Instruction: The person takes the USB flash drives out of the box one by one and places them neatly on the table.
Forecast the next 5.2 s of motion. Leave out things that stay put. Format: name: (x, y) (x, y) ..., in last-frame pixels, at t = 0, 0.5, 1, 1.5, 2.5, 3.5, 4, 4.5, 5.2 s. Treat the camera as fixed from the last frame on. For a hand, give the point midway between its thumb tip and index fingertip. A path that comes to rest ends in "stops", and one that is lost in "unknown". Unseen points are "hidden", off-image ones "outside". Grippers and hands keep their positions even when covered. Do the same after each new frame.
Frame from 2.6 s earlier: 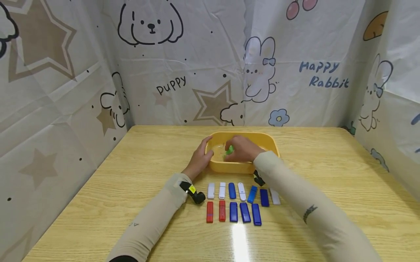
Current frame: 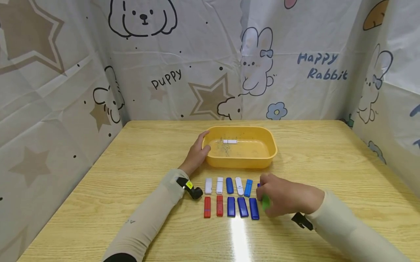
green USB flash drive: (266, 202) (269, 214) (267, 211) stops
right hand: (259, 204) (263, 218) (261, 212) (259, 209) (252, 205) (243, 172) (236, 144) (228, 140) (226, 143)

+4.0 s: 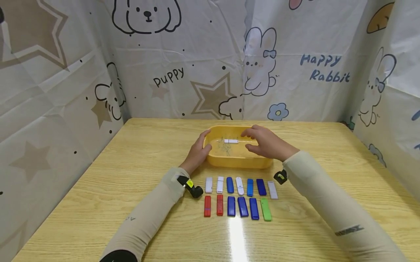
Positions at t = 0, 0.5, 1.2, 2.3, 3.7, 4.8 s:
right hand: (237, 143) (229, 140) (227, 143) (227, 147) (225, 150) (227, 147)

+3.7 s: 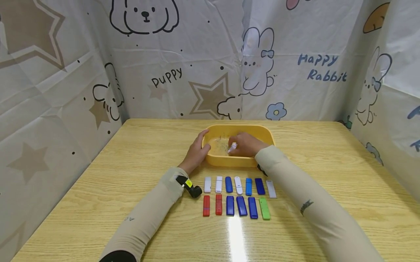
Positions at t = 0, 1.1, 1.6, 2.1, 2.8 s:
white USB flash drive: (232, 148) (234, 144) (250, 150) (269, 171) (277, 200)
right hand: (224, 150) (226, 147) (241, 154) (260, 173) (268, 198)

